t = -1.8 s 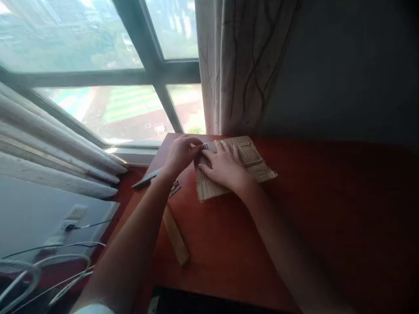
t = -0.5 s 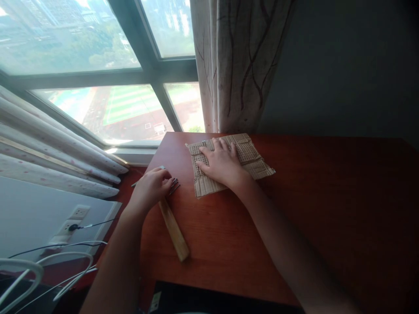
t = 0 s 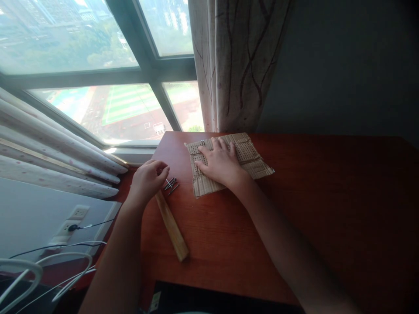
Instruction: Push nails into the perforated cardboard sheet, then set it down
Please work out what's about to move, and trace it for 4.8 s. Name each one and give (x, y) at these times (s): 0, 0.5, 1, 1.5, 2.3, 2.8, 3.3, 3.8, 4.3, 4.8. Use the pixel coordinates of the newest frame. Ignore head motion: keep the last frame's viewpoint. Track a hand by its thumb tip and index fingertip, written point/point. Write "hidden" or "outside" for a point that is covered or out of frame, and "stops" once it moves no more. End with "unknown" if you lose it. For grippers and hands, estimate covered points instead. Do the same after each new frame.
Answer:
metal nail: (202, 144) (202, 144) (202, 142) (172, 170) hidden hidden hidden hidden hidden hidden
metal nail: (202, 141) (202, 141) (202, 141) (202, 141) (202, 141) (203, 143) (191, 121) (168, 180) hidden hidden
left hand: (169, 169)/(168, 172) (184, 150)/(184, 148) (200, 136)/(200, 138) (170, 165)/(169, 167) (172, 164)/(171, 166) (201, 143)/(201, 145) (184, 114)/(186, 116) (169, 173)/(169, 175) (175, 177)/(174, 179) (173, 176)/(171, 178)

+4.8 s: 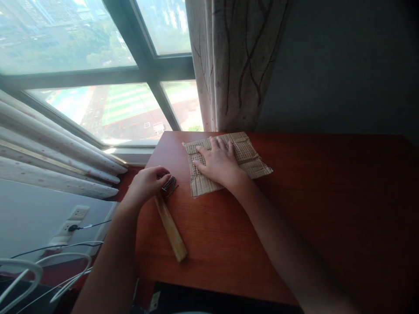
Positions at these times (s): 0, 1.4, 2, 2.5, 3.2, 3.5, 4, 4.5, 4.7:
perforated cardboard sheet: (226, 161) (226, 160) (220, 163) (218, 163) (197, 151) stops
left hand: (172, 176)/(170, 178) (192, 162)/(191, 168) (192, 161)/(191, 166) (189, 162)/(186, 166) (159, 159)/(159, 162) (149, 156)/(150, 161) (271, 203)/(276, 209) (257, 191)/(261, 194) (257, 191)/(261, 196)
right hand: (194, 160)/(198, 148) (193, 160)/(197, 146) (189, 160)/(188, 151) (190, 162)/(190, 148) (172, 149)/(175, 141) (175, 148)/(177, 138) (253, 170)/(244, 178) (246, 179)/(241, 186) (246, 179)/(240, 186)

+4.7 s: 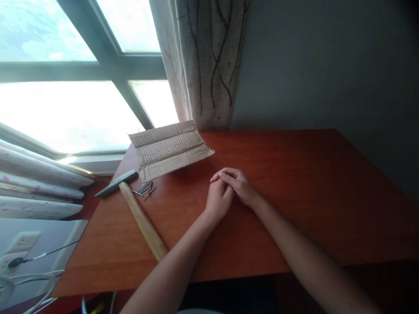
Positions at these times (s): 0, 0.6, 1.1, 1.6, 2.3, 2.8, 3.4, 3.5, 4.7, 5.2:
left hand: (231, 184)/(235, 188) (232, 175)/(234, 193) (228, 172)/(233, 192) (230, 173)/(234, 194) (231, 174)/(234, 195) (229, 173)/(233, 190) stops
right hand: (220, 174)/(216, 181) (223, 173)/(215, 181) (228, 172)/(213, 179) (229, 173)/(214, 178) (227, 176)/(214, 179) (225, 175)/(213, 176) (224, 170)/(215, 177) stops

